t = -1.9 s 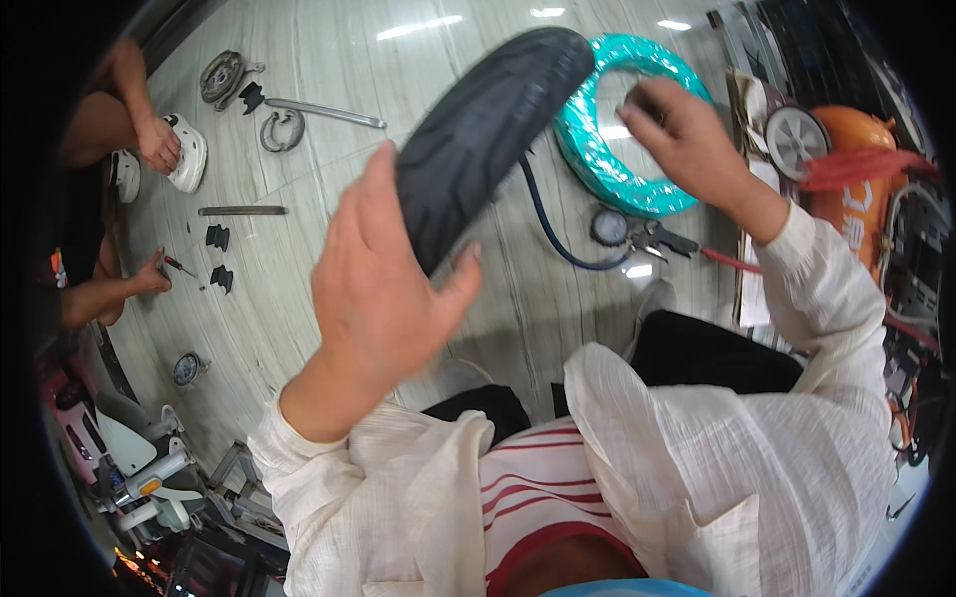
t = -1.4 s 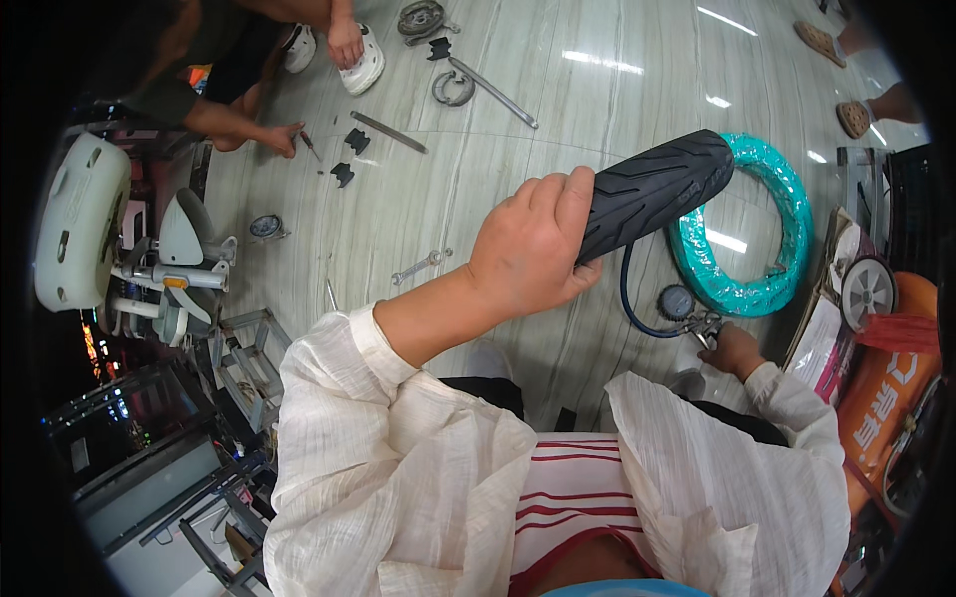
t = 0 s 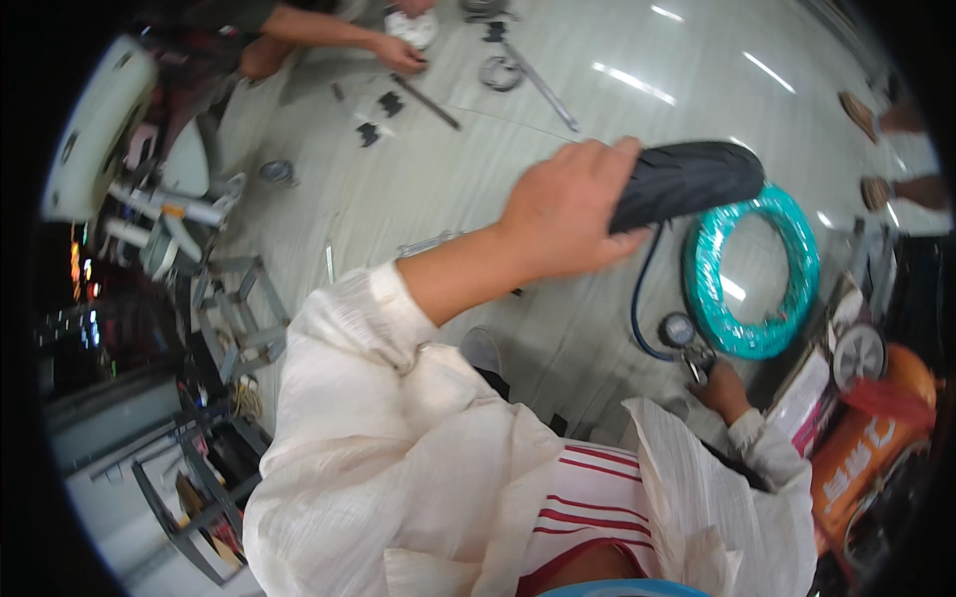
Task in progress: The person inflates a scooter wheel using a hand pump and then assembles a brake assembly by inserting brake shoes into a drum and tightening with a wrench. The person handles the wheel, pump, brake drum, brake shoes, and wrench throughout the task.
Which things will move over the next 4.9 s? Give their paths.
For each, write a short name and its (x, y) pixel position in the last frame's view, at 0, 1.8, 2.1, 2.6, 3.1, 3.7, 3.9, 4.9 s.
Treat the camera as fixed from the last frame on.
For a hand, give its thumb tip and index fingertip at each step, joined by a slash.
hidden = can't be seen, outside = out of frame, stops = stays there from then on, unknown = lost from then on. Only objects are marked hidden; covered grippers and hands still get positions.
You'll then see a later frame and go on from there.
scooter wheel with black tire and silver rim: (657, 191) (656, 174) (655, 180) (649, 179) (667, 188) (676, 196) stops
left hand: (635, 231)/(633, 143) (649, 205)/(644, 122) (638, 196)/(637, 125) (623, 183)/(627, 108) (614, 175)/(622, 101) stops

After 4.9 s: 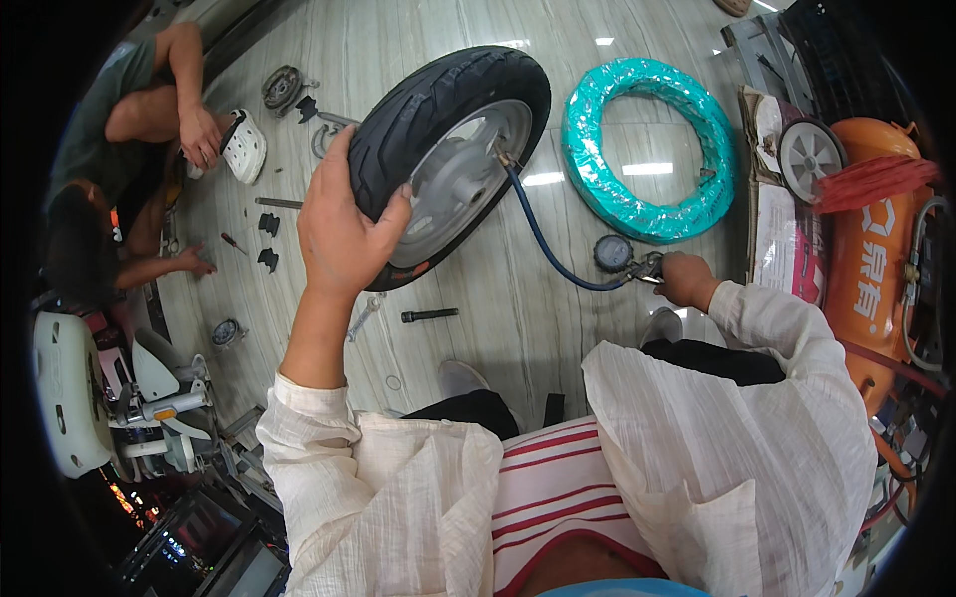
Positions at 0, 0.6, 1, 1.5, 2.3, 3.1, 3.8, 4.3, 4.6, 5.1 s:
scooter wheel with black tire and silver rim: (448, 166) (440, 168) (410, 188) (379, 196) (342, 318) (302, 316) stops
curved metal brake shoe: (317, 142) (317, 142) (317, 142) (317, 142) (317, 142) (317, 142) (310, 151) (325, 190) (334, 208) (312, 198)
curved metal brake shoe: (337, 136) (337, 136) (337, 136) (337, 136) (337, 136) (337, 136) (309, 131) (314, 146) (301, 149) (301, 149)
small metal spring: hidden hidden hidden hidden (276, 171) (276, 171) hidden hidden hidden (327, 181)
left hand: (397, 186)/(355, 128) (407, 196)/(356, 136) (395, 219)/(336, 167) (362, 222)/(313, 177) (301, 375)/(310, 366) (282, 311)/(279, 310) (322, 158)/(314, 156) (335, 197)/(337, 201) (342, 215)/(348, 214) (322, 206)/(329, 206)
right hand: (657, 295)/(670, 279) (510, 185)/(528, 177) (515, 179)/(540, 185) (537, 159)/(541, 171) (779, 242)/(770, 259) (298, 166)/(281, 162) (351, 137)/(367, 132) (367, 156)/(377, 152) (371, 148)/(380, 150) (332, 172)/(331, 177)

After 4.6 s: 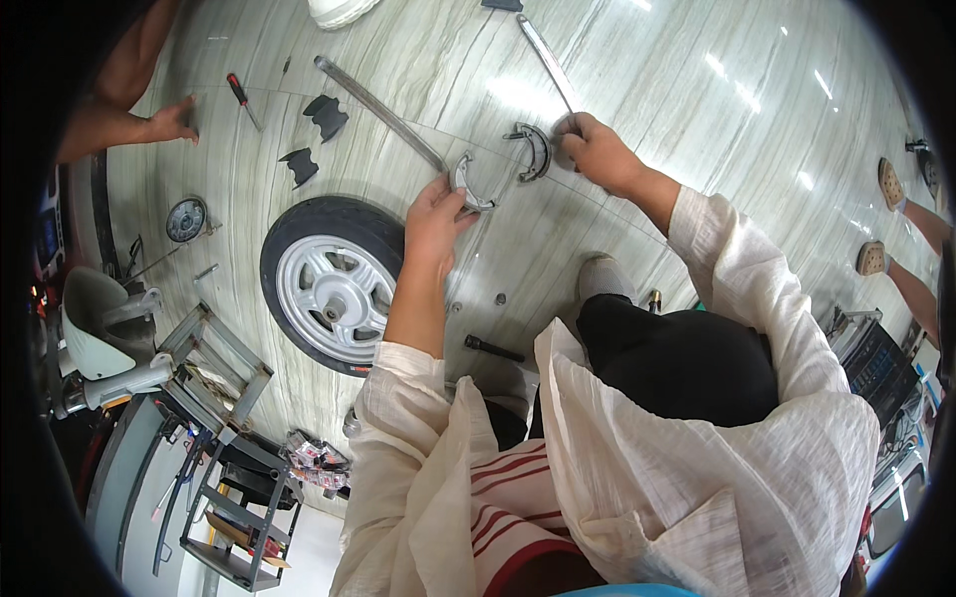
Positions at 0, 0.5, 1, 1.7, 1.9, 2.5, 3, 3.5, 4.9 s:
curved metal brake shoe: (465, 187) (471, 193) (477, 197) (469, 200) (460, 203) (453, 202) (473, 212) (469, 222) (476, 217)
curved metal brake shoe: (539, 151) (539, 151) (539, 151) (539, 151) (542, 152) (526, 176) (526, 216) (517, 234) (521, 229)
small metal spring: hidden (508, 184) (504, 205) (501, 215) (495, 213) (488, 206) hidden hidden hidden
left hand: (461, 190)/(457, 176) (465, 196)/(457, 177) (471, 200)/(465, 175) (497, 216)/(482, 194) (487, 215)/(472, 200) (477, 213)/(471, 200) (489, 231)/(494, 207) (485, 236)/(487, 216) (487, 231)/(489, 223)
right hand: (558, 137)/(560, 139) (521, 170)/(508, 169) (516, 202)/(500, 198) (509, 209)/(501, 203) (540, 155)/(557, 153) (529, 163)/(537, 158) (511, 192)/(495, 181) (501, 213)/(479, 199) (509, 204)/(492, 200)

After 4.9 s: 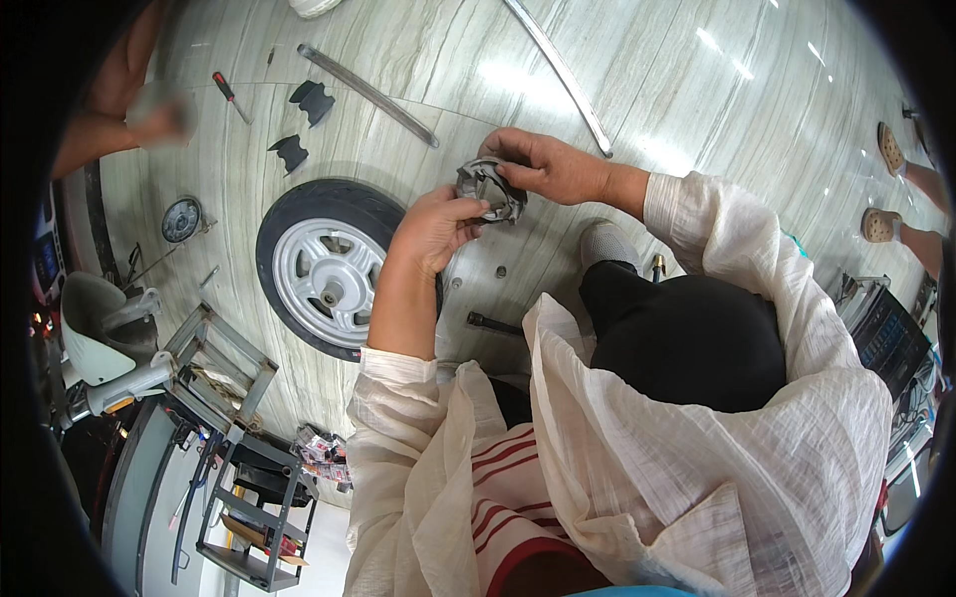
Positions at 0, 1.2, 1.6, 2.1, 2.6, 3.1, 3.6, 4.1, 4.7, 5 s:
curved metal brake shoe: (468, 185) (471, 181) (483, 186) stops
curved metal brake shoe: (511, 185) (516, 177) (517, 178) (532, 177) stops
left hand: (481, 200)/(483, 193) (485, 184)/(476, 191) (495, 192)/(483, 187) (492, 188)/(498, 182) (489, 186)/(489, 175) (491, 181)/(486, 166) (495, 184)/(488, 167) (496, 189)/(489, 170) (491, 187)/(491, 167) (490, 185)/(490, 168)
right hand: (501, 170)/(483, 168) (501, 179)/(513, 177) (512, 175)/(518, 162) (508, 165)/(502, 165) (503, 173)/(496, 173) (506, 169)/(504, 173) (511, 171)/(506, 174) (508, 169)/(504, 173) (503, 169)/(494, 165) (501, 168)/(494, 160)

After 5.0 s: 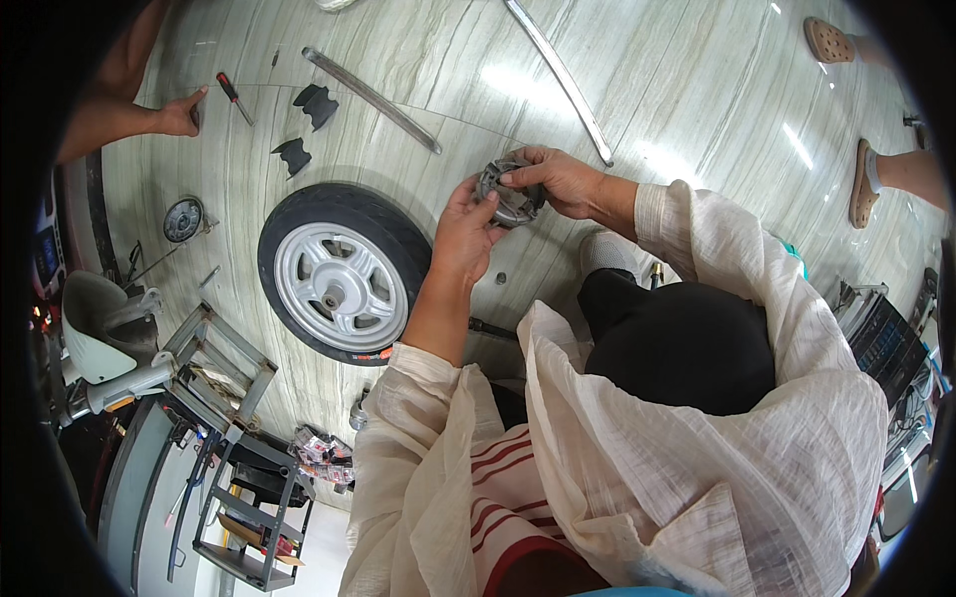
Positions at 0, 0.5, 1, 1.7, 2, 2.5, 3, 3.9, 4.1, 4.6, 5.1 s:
curved metal brake shoe: (488, 199) (485, 195) (484, 195) (473, 194) (476, 195) (469, 173) (474, 193) (453, 203) (450, 202) (427, 205) (298, 255)
curved metal brake shoe: (532, 190) (528, 188) (529, 188) (518, 186) (518, 185) (509, 164) (505, 176) (477, 183) (475, 182) (457, 180) (300, 233)
left hand: (492, 192)/(493, 175) (489, 190)/(485, 173) (491, 192)/(480, 172) (477, 183)/(472, 175) (475, 183)/(477, 174) (475, 182)/(467, 154) (483, 190)/(466, 168) (455, 197)/(444, 177) (450, 196)/(442, 177) (429, 196)/(420, 177) (281, 256)/(280, 235)
right hand: (504, 176)/(497, 168) (501, 177)/(493, 168) (499, 178)/(501, 182) (505, 177)/(498, 181) (502, 171)/(497, 180) (510, 164)/(499, 171) (510, 179)/(496, 180) (481, 178)/(464, 182) (481, 176)/(464, 182) (458, 169)/(444, 178) (286, 222)/(290, 235)

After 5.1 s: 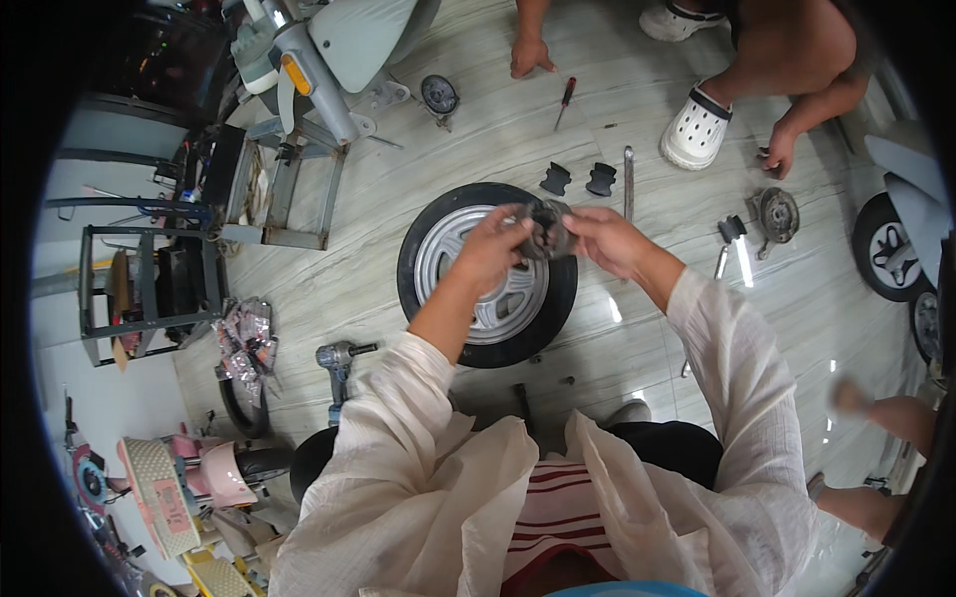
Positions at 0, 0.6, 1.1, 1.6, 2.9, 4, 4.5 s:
curved metal brake shoe: (527, 233) (454, 141) (465, 158) (478, 150) (460, 158) (463, 145) (460, 134)
curved metal brake shoe: (560, 230) (482, 134) (496, 152) (513, 145) (499, 158) (504, 144) (498, 129)
left hand: (528, 221)/(527, 209) (448, 135)/(459, 126) (460, 150)/(470, 143) (471, 140)/(481, 136) (470, 157)/(469, 153) (465, 154)/(462, 149) (464, 134)/(463, 141)
right hand: (567, 217)/(550, 221) (473, 116)/(475, 127) (494, 139)/(484, 148) (514, 141)/(499, 142) (514, 138)/(507, 134) (500, 151)/(500, 139) (495, 128)/(497, 122)

